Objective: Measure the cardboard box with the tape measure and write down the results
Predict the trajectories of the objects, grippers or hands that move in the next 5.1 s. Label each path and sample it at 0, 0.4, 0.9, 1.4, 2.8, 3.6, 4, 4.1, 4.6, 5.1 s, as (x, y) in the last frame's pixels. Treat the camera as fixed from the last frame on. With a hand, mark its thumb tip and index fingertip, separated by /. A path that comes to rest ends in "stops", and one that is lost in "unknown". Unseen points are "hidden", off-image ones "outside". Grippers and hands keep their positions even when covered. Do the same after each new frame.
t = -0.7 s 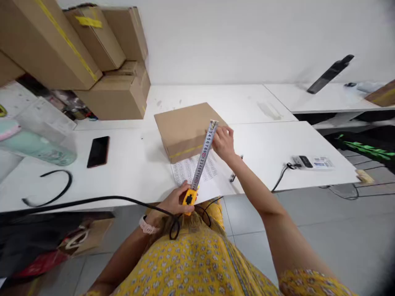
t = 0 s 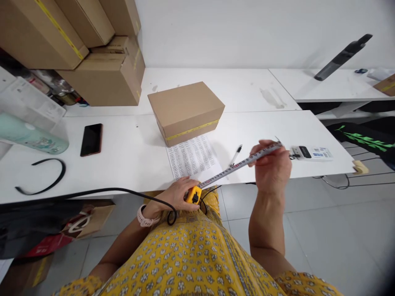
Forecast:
yellow tape measure: (194, 195) (196, 176) (180, 103) (176, 105) stops
black and clear pen: (235, 156) (235, 156) (238, 158) (255, 162) (231, 168) (231, 169) (232, 168) stops
left hand: (198, 207)/(201, 188) (202, 188)/(194, 151) (187, 110)/(184, 93) (213, 187)/(214, 165) (203, 186)/(209, 172) stops
right hand: (281, 144)/(254, 145) (211, 168)/(211, 175) (235, 153)/(238, 150) (247, 154)/(245, 155) (210, 164)/(215, 171) stops

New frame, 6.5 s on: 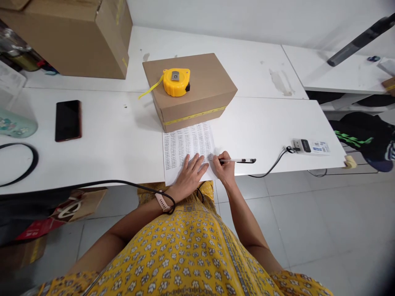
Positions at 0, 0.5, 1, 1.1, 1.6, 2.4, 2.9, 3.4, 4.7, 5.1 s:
yellow tape measure: (177, 82) (177, 82) (177, 82) (177, 82) (177, 82) (193, 101) (140, 85) (124, 93) (127, 96) (129, 95)
black and clear pen: (236, 160) (237, 161) (237, 162) (246, 165) (231, 148) (242, 163) stops
left hand: (202, 179)/(207, 165) (202, 179)/(207, 165) (202, 179)/(208, 165) (202, 180)/(208, 165) (185, 113)/(180, 93) (212, 92)/(198, 88) (154, 74)/(147, 81) (124, 76)/(125, 92) (124, 75)/(133, 86) (123, 76)/(135, 83)
right hand: (214, 156)/(219, 162) (214, 155)/(219, 162) (217, 154)/(221, 162) (224, 151)/(226, 157) (244, 146)/(239, 137) (231, 88)/(212, 99) (238, 57)/(242, 52) (219, 74)/(221, 75) (220, 80)/(224, 89) (219, 72)/(221, 80)

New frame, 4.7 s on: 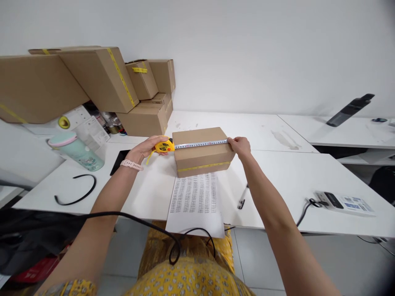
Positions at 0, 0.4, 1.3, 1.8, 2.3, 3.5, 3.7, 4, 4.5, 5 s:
yellow tape measure: (164, 147) (165, 146) (165, 144) (180, 180) (211, 166) (173, 166) (168, 156) (184, 172) (203, 202) (198, 198)
left hand: (170, 139)/(172, 143) (169, 139)/(173, 141) (170, 136)/(174, 140) (186, 175)/(193, 168) (213, 152)/(214, 159) (177, 162)/(174, 158) (173, 151)/(171, 148) (191, 170)/(186, 161) (211, 200)/(206, 191) (200, 197)/(202, 187)
right hand: (228, 139)/(232, 145) (227, 135)/(229, 139) (229, 138)/(228, 142) (225, 127)/(224, 132) (211, 124)/(207, 125) (234, 143)/(234, 137) (232, 138)/(238, 133) (231, 136)/(229, 135) (229, 138)/(220, 127) (226, 140)/(217, 129)

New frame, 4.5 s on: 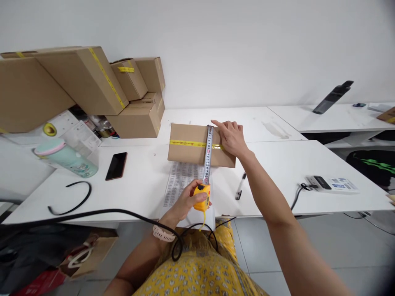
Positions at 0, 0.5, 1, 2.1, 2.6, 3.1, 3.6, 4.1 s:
yellow tape measure: (202, 197) (197, 193) (196, 193) (189, 205) (196, 220) (156, 188) (151, 183) (151, 183)
cardboard box with yellow tape: (201, 146) (200, 144) (200, 145) (202, 146) (202, 146) (202, 146) (202, 146) (224, 143)
black and clear pen: (241, 186) (241, 186) (241, 186) (241, 186) (241, 186) (240, 183) (254, 191) (263, 197)
printed sheet of paper: (185, 183) (185, 183) (185, 183) (185, 183) (185, 183) (185, 183) (193, 189) (221, 186)
left hand: (208, 193)/(203, 186) (198, 192)/(200, 182) (197, 191)/(199, 183) (193, 215)/(193, 195) (201, 239)/(197, 198) (162, 193)/(156, 176) (187, 212)/(184, 189) (217, 203)/(212, 182)
right hand: (222, 132)/(212, 122) (219, 134)/(209, 125) (216, 137)/(207, 125) (221, 150)/(216, 143) (228, 194)/(228, 192) (239, 185)/(247, 184) (257, 191)/(253, 185) (276, 194)/(263, 195)

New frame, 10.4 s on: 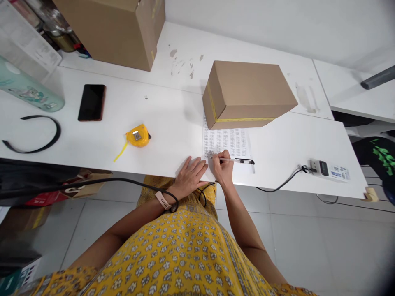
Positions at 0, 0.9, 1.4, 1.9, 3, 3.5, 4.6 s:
yellow tape measure: (138, 136) (138, 136) (138, 136) (138, 136) (138, 136) (141, 134) (220, 112)
black and clear pen: (234, 160) (233, 159) (232, 160) (231, 160) (251, 167) (254, 163) (254, 163)
left hand: (207, 182)/(208, 165) (208, 182)/(207, 166) (207, 182)/(207, 166) (208, 182)/(208, 166) (204, 181)/(204, 170) (151, 139)/(139, 124) (227, 110)/(224, 89)
right hand: (214, 154)/(217, 160) (214, 154)/(217, 160) (213, 154)/(216, 161) (212, 154)/(215, 160) (249, 154)/(247, 150) (267, 151)/(270, 139) (284, 85)/(269, 109)

